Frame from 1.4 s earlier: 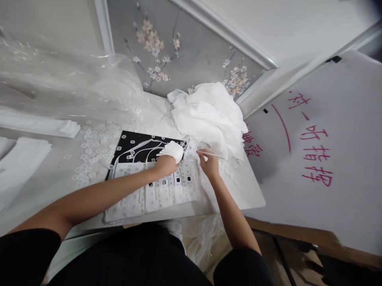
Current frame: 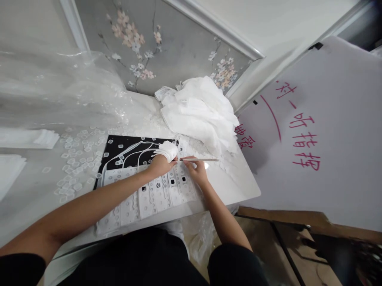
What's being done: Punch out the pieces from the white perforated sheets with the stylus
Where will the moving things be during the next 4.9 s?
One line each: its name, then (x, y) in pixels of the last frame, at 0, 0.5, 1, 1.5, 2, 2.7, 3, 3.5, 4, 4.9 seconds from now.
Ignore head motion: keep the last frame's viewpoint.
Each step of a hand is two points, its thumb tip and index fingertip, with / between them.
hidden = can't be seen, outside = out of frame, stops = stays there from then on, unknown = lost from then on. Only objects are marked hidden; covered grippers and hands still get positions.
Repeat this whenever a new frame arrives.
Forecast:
white stylus: (199, 160) (193, 165) (308, 99) (185, 178) (184, 148) (182, 172) stops
stack of white cut-out strips: (167, 150) (166, 149) (160, 147) (165, 153) (120, 168) (134, 187) (134, 183) (127, 185) (127, 187) (134, 189)
left hand: (177, 161)/(178, 160) (177, 161)/(176, 161) (178, 153)/(175, 154) (174, 145)/(181, 154) (138, 172)/(129, 178) (116, 199)/(119, 200) (117, 189)/(121, 184) (110, 188)/(118, 181) (103, 192)/(116, 167) (122, 193)/(126, 167)
right hand: (185, 161)/(182, 161) (185, 161)/(181, 159) (274, 99)/(269, 96) (169, 174)/(162, 171) (180, 152)/(183, 139) (140, 195)/(136, 167) (143, 185)/(140, 176) (141, 188)/(141, 180) (146, 188)/(144, 183) (150, 190)/(145, 186)

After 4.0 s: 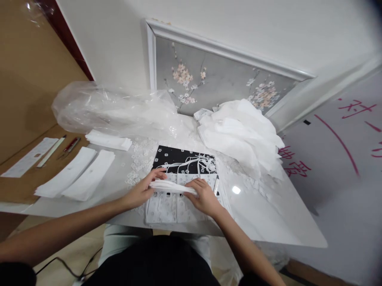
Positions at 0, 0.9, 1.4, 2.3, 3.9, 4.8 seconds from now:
white stylus: (216, 187) (216, 187) (216, 187) (216, 187) hidden (191, 191)
stack of white cut-out strips: (172, 188) (176, 190) (176, 192) (105, 181) (109, 181) (109, 181)
white perforated sheet: (178, 204) (178, 204) (178, 204) (178, 204) (203, 161) (204, 181)
left hand: (155, 188)/(166, 170) (168, 192)/(172, 171) (166, 195)/(173, 174) (91, 203)/(101, 191) (170, 149)/(173, 145) (170, 193)/(169, 194)
right hand: (185, 193)/(183, 188) (188, 196)/(184, 191) (185, 198)/(186, 193) (114, 166)/(117, 151) (245, 159)/(243, 150) (180, 190)/(178, 188)

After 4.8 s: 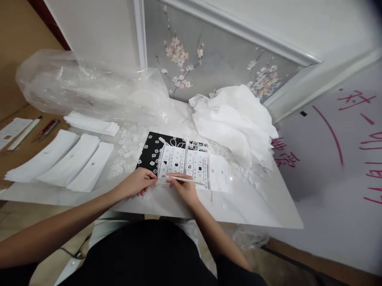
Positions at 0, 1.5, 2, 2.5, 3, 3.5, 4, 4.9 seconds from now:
white stylus: (180, 179) (176, 196) (196, 173) (281, 117) (203, 180) (192, 185) (187, 197) (300, 143)
white perforated sheet: (194, 168) (191, 169) (191, 166) (198, 169) (198, 169) (199, 168) (200, 169) (205, 167)
small bunch of white cut-out strips: hidden hidden hidden hidden (155, 163) (165, 170) (164, 170) (156, 165)
left hand: (159, 181)/(158, 182) (158, 180)/(157, 183) (157, 180)/(156, 183) (158, 175)/(158, 173) (165, 169)/(165, 171) (169, 183)/(161, 188) (169, 184)/(166, 187) (165, 170)/(166, 169)
right hand: (168, 178)/(167, 176) (164, 186)/(158, 182) (181, 168)/(177, 167) (258, 113)/(254, 114) (184, 179)/(180, 177) (178, 184)/(175, 181) (178, 185)/(171, 182) (273, 134)/(262, 133)

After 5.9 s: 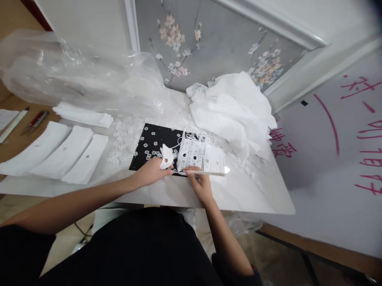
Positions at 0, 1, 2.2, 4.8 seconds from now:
white stylus: (202, 172) (192, 187) (195, 184) (213, 163)
small bunch of white cut-out strips: (167, 156) (170, 165) (174, 162) hidden
left hand: (173, 170)/(172, 168) (172, 178)/(164, 180) (180, 168)/(172, 171) unknown
right hand: (187, 172)/(183, 171) (182, 178)/(178, 174) (184, 175)/(179, 172) unknown

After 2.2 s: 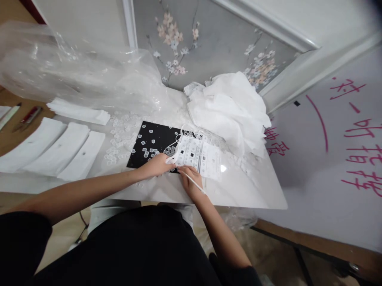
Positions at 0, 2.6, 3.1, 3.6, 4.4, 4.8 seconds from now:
white stylus: (192, 180) (210, 158) (210, 158) (210, 158) (189, 153) (205, 152)
small bunch of white cut-out strips: (172, 159) hidden hidden (172, 145) (175, 161) (178, 159)

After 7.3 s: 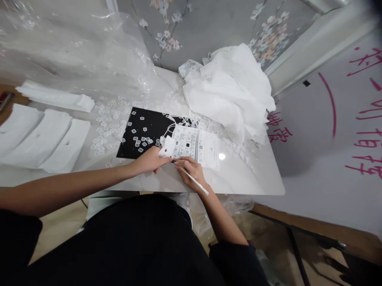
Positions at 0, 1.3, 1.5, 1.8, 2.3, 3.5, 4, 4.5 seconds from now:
white stylus: (192, 178) (192, 176) (183, 185) (205, 161) (205, 162) (200, 172) (210, 168) (201, 168)
small bunch of white cut-out strips: (167, 147) (162, 151) (164, 149) (162, 145) (167, 146) (170, 155) (177, 152) (180, 149)
left hand: (173, 159)/(162, 166) (168, 133)/(176, 146) (171, 134)/(176, 151) (176, 147)/(172, 147) (181, 151)/(179, 152) (174, 167)/(164, 168) (176, 162)/(173, 162) (176, 162)/(172, 162)
right hand: (179, 167)/(175, 166) (175, 156)/(167, 160) (161, 171)/(154, 170) (189, 158)/(185, 158) (202, 158)/(193, 155) (185, 171)/(178, 170) (192, 161)/(189, 154) (187, 164)/(182, 160)

